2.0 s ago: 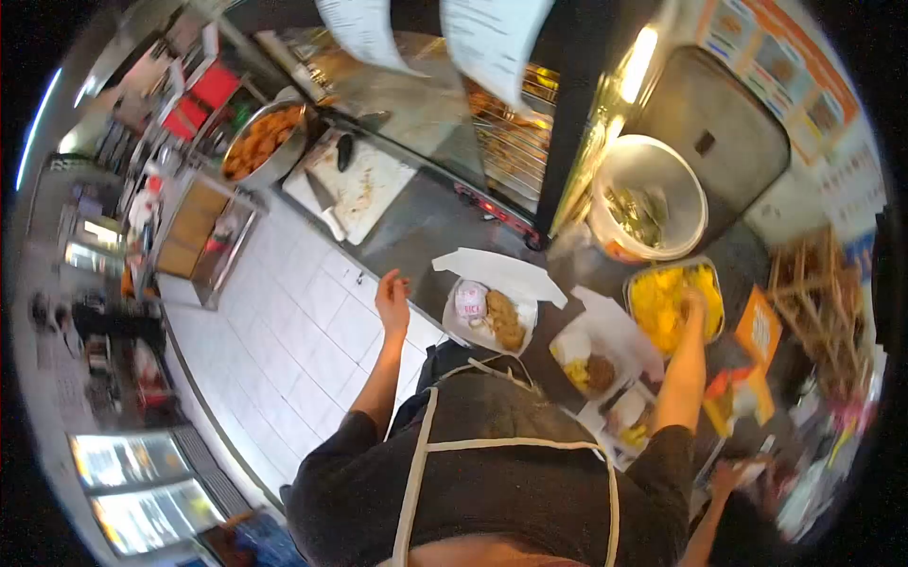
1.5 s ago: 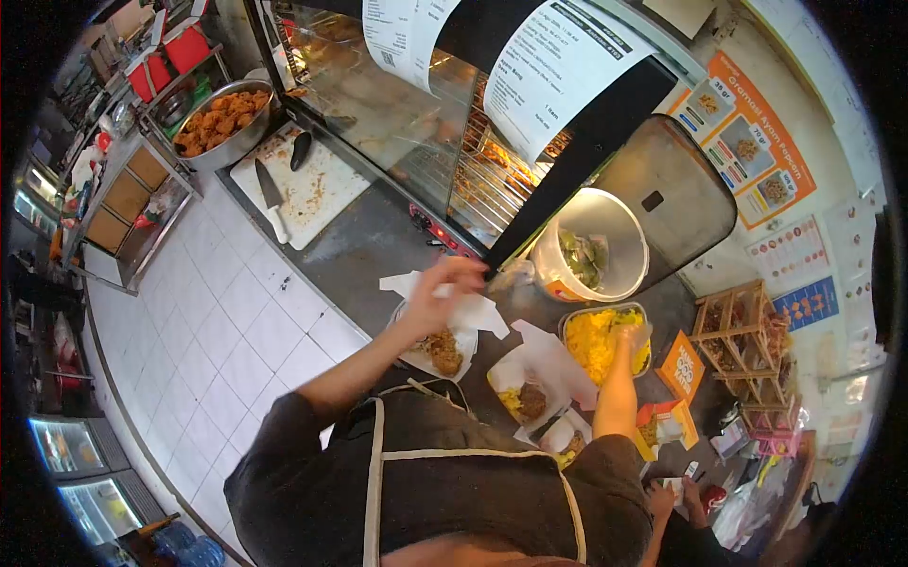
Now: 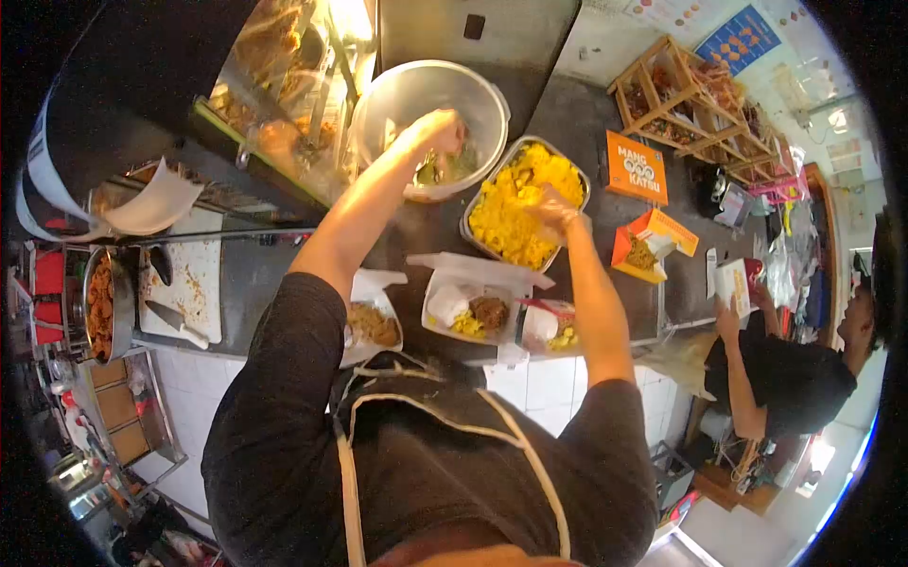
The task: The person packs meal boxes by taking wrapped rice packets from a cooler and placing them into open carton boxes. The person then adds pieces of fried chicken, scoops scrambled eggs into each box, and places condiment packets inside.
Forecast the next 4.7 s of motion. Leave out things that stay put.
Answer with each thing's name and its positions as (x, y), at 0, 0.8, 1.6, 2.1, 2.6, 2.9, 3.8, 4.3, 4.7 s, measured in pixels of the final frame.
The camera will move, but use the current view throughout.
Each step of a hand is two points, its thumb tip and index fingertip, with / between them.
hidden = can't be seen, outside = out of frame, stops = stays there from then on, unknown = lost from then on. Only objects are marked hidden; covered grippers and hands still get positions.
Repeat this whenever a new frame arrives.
small green scoop: (529, 196) (530, 187) (531, 215) (534, 187) (431, 287) (382, 314) (364, 337) (530, 190) (531, 185)
clear packet of green seaweed: (445, 156) (449, 171) (388, 328) (277, 353) (323, 350) (333, 350) (278, 344) (322, 310) hidden
left hand: (453, 152)/(454, 146) (435, 159)/(431, 161) (367, 317)/(368, 314) (279, 359)/(279, 351) (324, 364)/(323, 361) (321, 365)/(322, 354) (283, 357)/(287, 354) (322, 329)/(320, 315) (415, 119)/(381, 68)
right hand: (525, 205)/(539, 182) (537, 193)/(536, 183) (529, 197)/(522, 192) (525, 207)/(523, 211) (413, 320)/(408, 307) (364, 342)/(363, 322) (361, 365)/(350, 335) (533, 218)/(537, 212) (626, 323)/(624, 309)

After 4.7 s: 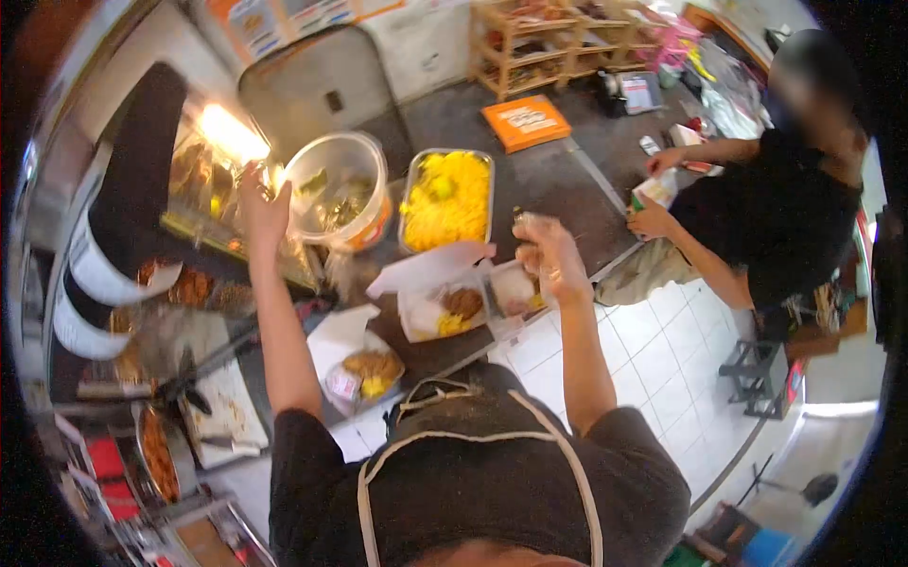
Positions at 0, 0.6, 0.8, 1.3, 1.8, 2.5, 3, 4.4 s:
dark condiment packet: hidden hidden hidden hidden hidden hidden (403, 344) (364, 353)
left hand: (288, 181)/(255, 164) (393, 241)/(400, 199) (439, 198)/(439, 169) (518, 134)/(499, 132) (510, 212)/(483, 217) (544, 279)/(519, 281) (543, 517)/(527, 514) (349, 383)/(340, 381)
right hand: (534, 222)/(533, 215) (638, 153)/(637, 152) (648, 92)/(644, 93) (612, 14)/(616, 15) (581, 3)/(586, 6) outside (442, 375)/(431, 370) (517, 333)/(519, 329)

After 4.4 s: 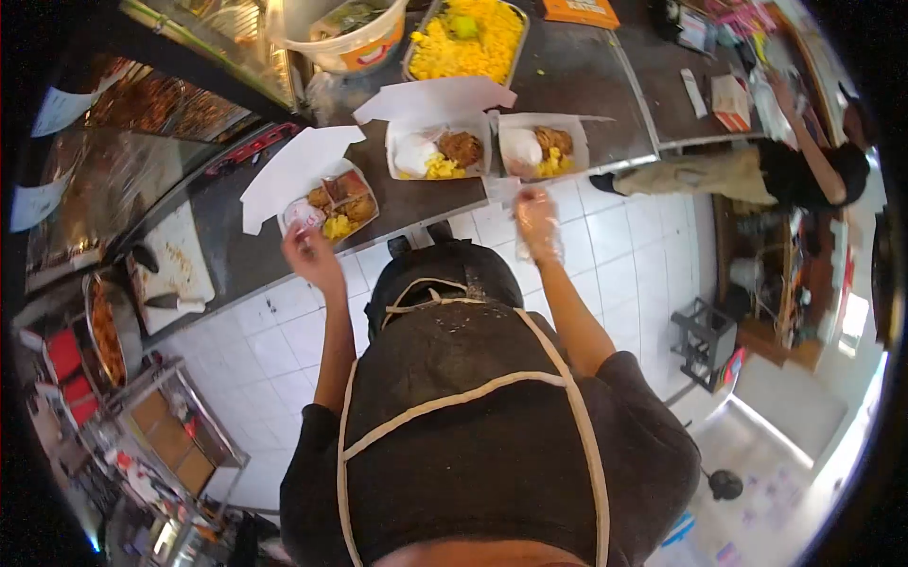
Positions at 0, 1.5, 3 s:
open carton meal box: (541, 149) (608, 54) (619, 33)
open carton meal box: (438, 150) (438, 150) (624, 103)
white paper receipt: (502, 193) (603, 96) (609, 128)
left hand: (314, 224)/(303, 222) (608, 130)/(608, 110) (606, 101)/(600, 99)
right hand: (517, 199)/(519, 196) (626, 70)/(631, 73) (654, 111)/(657, 114)

